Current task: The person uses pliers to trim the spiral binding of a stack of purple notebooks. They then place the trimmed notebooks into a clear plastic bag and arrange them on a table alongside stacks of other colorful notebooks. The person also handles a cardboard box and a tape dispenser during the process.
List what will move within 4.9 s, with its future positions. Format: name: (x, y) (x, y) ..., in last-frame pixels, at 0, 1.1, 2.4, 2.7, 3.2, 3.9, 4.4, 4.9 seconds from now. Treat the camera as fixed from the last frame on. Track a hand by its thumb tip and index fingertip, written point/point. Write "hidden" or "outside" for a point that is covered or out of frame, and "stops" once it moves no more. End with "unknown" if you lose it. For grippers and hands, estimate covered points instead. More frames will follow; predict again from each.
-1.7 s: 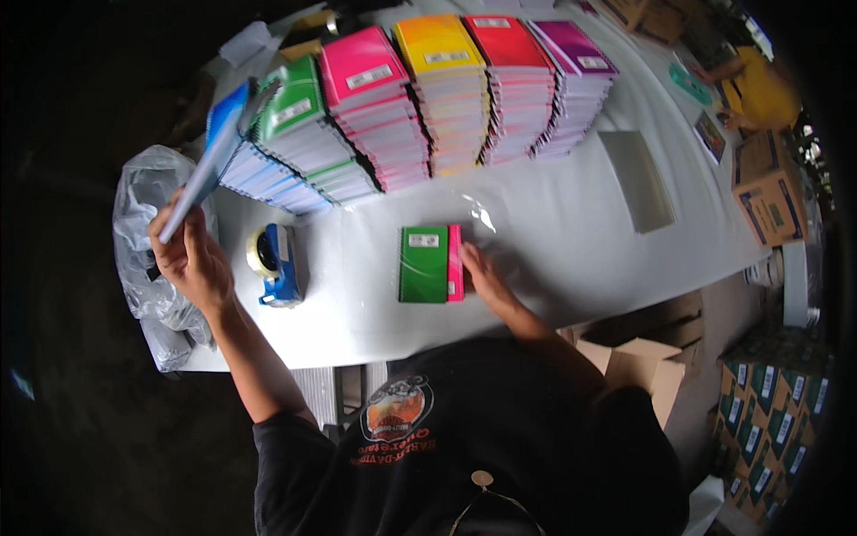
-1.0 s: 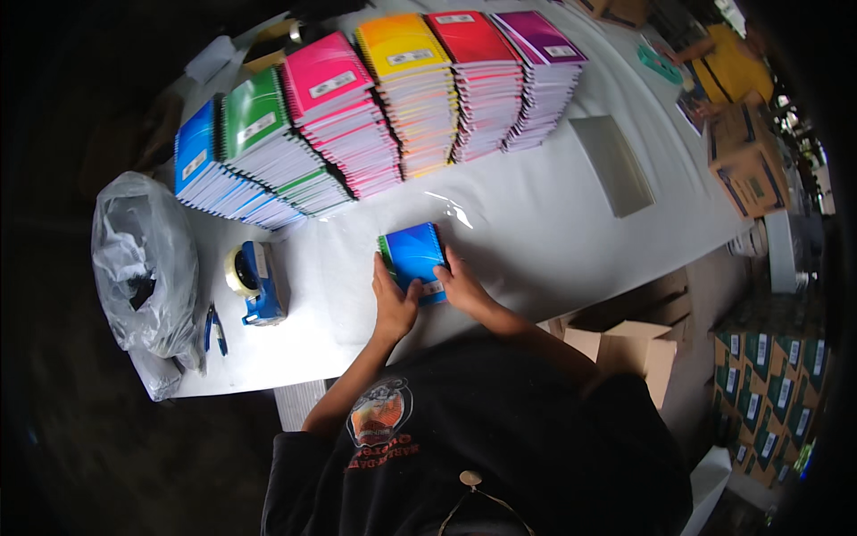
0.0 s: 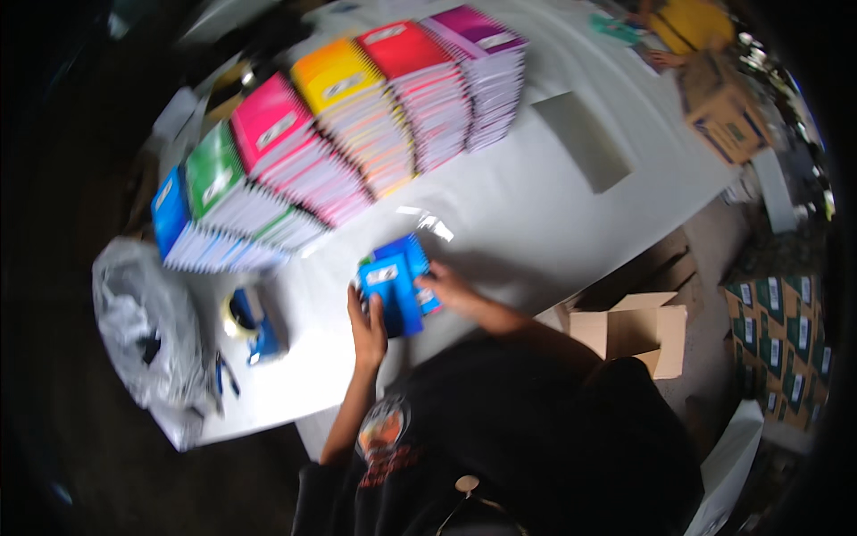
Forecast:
stack of assorted spiral notebooks: (400, 279) (407, 314) (406, 312) (396, 325) (405, 330) (427, 334) (423, 342) (407, 306)
purple spiral notebook: (474, 31) (474, 31) (474, 31) (474, 31) (516, 55) (512, 43) (402, 295) hidden
left hand: (375, 299)/(347, 283) (426, 330)/(382, 299) (407, 340)/(381, 303) (403, 340)/(382, 310) (412, 346)/(388, 310) (421, 345)/(398, 316) (421, 342)/(382, 308) (417, 330)/(397, 296)
right hand: (410, 278)/(409, 269) (413, 342)/(405, 285) (413, 335)/(409, 288) (478, 168)/(457, 144) (540, 54)/(524, 28) (564, 57)/(566, 45) (430, 276)/(420, 273) (425, 326)/(411, 274)

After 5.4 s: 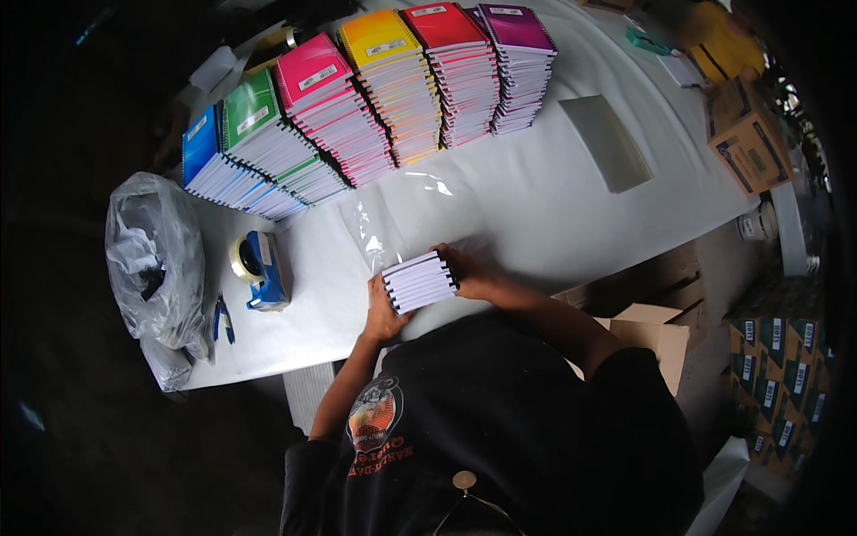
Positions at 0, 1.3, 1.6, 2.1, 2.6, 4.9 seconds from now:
stack of assorted spiral notebooks: (419, 281) (420, 240) (414, 238) (393, 222) (393, 229) hidden
clear plastic wrapping sheet: (408, 225) (393, 261) (409, 228) (424, 223) (400, 240) (400, 240)
left hand: (418, 307)/(410, 277) (372, 304)/(364, 294) (389, 272)/(383, 262) (385, 242)/(346, 218) (337, 307)/(311, 295) outside
right hand: (433, 286)/(426, 257) (426, 272)/(434, 223) (422, 271)/(433, 226) (403, 253)/(413, 214) (401, 258)/(410, 217) unknown

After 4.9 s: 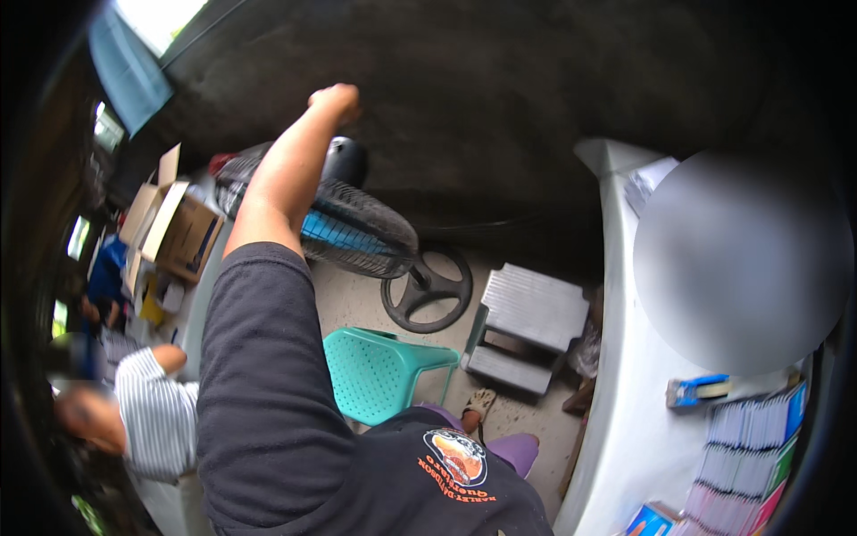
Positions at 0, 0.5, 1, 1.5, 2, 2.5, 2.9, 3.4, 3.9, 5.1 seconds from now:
stack of assorted spiral notebooks: hidden hidden outside (654, 509) outside (624, 516) (656, 511) (649, 502) (649, 506) (650, 509)
black standing fan with blue blades: (325, 214) (324, 222) (355, 222) (355, 222) (355, 222) hidden hidden hidden hidden hidden
left hand: (356, 114)/(347, 109) (327, 155)/(318, 155) (362, 126)/(336, 119) (619, 532)/(650, 518) (623, 515)/(672, 481) (605, 513)/(642, 502) (636, 525)/(646, 505) (636, 511)/(639, 480) (658, 500)/(676, 480) (630, 513)/(644, 510)

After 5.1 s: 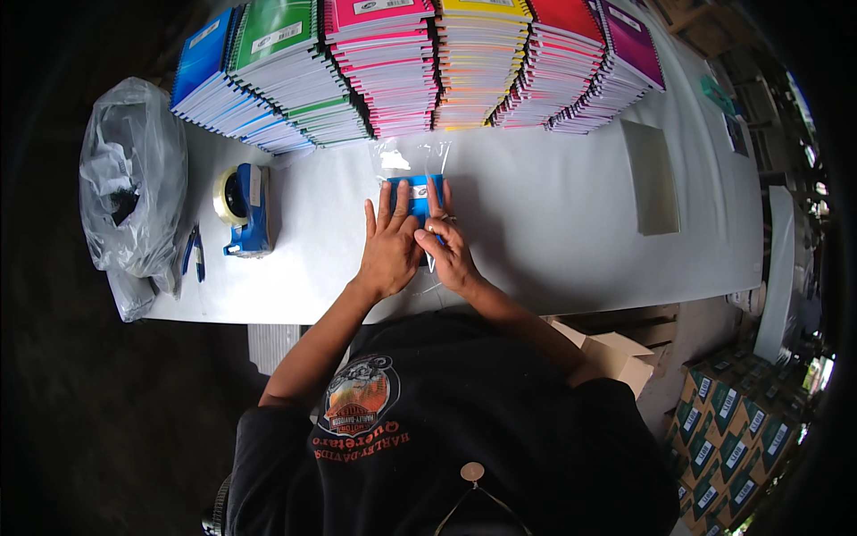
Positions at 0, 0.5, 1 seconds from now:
left hand: (420, 242)/(420, 216) (398, 145)/(384, 143) (412, 225)/(409, 179)

